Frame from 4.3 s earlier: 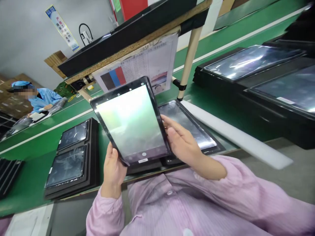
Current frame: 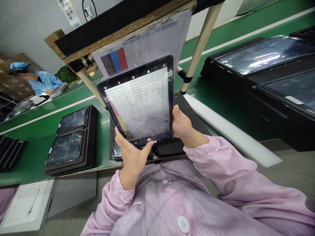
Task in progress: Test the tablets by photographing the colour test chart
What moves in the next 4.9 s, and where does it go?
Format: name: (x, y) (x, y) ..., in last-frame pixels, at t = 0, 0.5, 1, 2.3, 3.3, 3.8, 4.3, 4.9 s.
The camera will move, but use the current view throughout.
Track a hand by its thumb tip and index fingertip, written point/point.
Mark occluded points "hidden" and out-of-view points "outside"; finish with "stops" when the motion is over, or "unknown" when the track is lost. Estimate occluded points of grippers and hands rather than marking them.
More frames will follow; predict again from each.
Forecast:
black tablet: (116, 146) (116, 146) (116, 146) (116, 146) (208, 111) outside (278, 45) (278, 45)
black tablet: (139, 105) (147, 118) (180, 121) (178, 123) outside outside (280, 82) (280, 82)
black foam tray: (167, 148) (167, 148) (167, 148) (167, 148) (249, 129) outside (265, 77) (265, 77)
left hand: (152, 140)/(115, 127) (115, 135)/(110, 125) (145, 124)/(141, 117) (132, 134)/(134, 129) (155, 118)/(147, 104) (189, 112)/(192, 102) (141, 122)/(142, 119) (138, 110)/(137, 108)
right hand: (174, 103)/(153, 110) (191, 108)/(169, 87) (218, 82)/(192, 77) (201, 117)/(189, 121) outside outside (254, 108)/(248, 98) (174, 109)/(177, 102)

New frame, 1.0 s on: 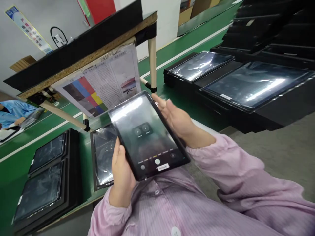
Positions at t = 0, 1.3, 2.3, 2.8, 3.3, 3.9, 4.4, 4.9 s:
black tablet: (104, 156) (104, 156) (156, 132) (218, 46) (197, 73) stops
black tablet: (148, 136) (151, 134) (254, 143) outside (199, 94) stops
black foam tray: (136, 170) (136, 170) (194, 135) (253, 57) (198, 86) stops
left hand: (120, 144)/(118, 135) (112, 155)/(115, 148) (125, 138)/(119, 123) (149, 129)/(151, 117) (120, 138)/(122, 135) (118, 126)/(117, 124) (109, 168)/(113, 161) (106, 180)/(113, 176)
right hand: (164, 99)/(150, 94) (165, 126)/(159, 130) (294, 137)/(285, 119) outside (200, 111)/(195, 103) (149, 119)/(150, 112) (159, 136)/(155, 136) (164, 151)/(160, 154)

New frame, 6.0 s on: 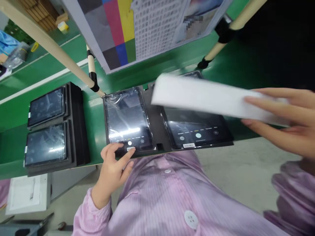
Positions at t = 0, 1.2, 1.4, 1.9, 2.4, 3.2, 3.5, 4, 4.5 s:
black tablet: (128, 121) (128, 121) (128, 121) (128, 121) (128, 121) (128, 121) (128, 121) (121, 120) (138, 129)
white foam strip: hidden (271, 120) (289, 128) (277, 119) outside (247, 105) (257, 113) stops
left hand: (128, 159)/(133, 149) (192, 155)/(196, 141) (196, 150)/(201, 137) (145, 154)/(147, 144) (200, 151)/(203, 136) (140, 156)/(142, 146) (134, 152)/(128, 137) (102, 135)/(100, 129) (110, 145)/(108, 128)

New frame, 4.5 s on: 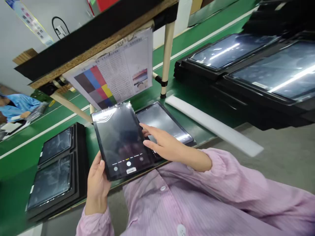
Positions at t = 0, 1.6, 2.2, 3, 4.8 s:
black tablet: (121, 141) (126, 134) (122, 146) (119, 148) (119, 148)
black tablet: (165, 125) (165, 125) (165, 125) (167, 121) (120, 123)
left hand: (105, 158)/(104, 148) (107, 153)/(101, 142) (105, 153)/(105, 146) (153, 146)/(138, 130) (140, 154)/(99, 153)
right hand: (144, 141)/(137, 123) (150, 124)/(138, 94) (171, 107)/(170, 98) (182, 105)/(176, 100) (154, 116)/(135, 122)

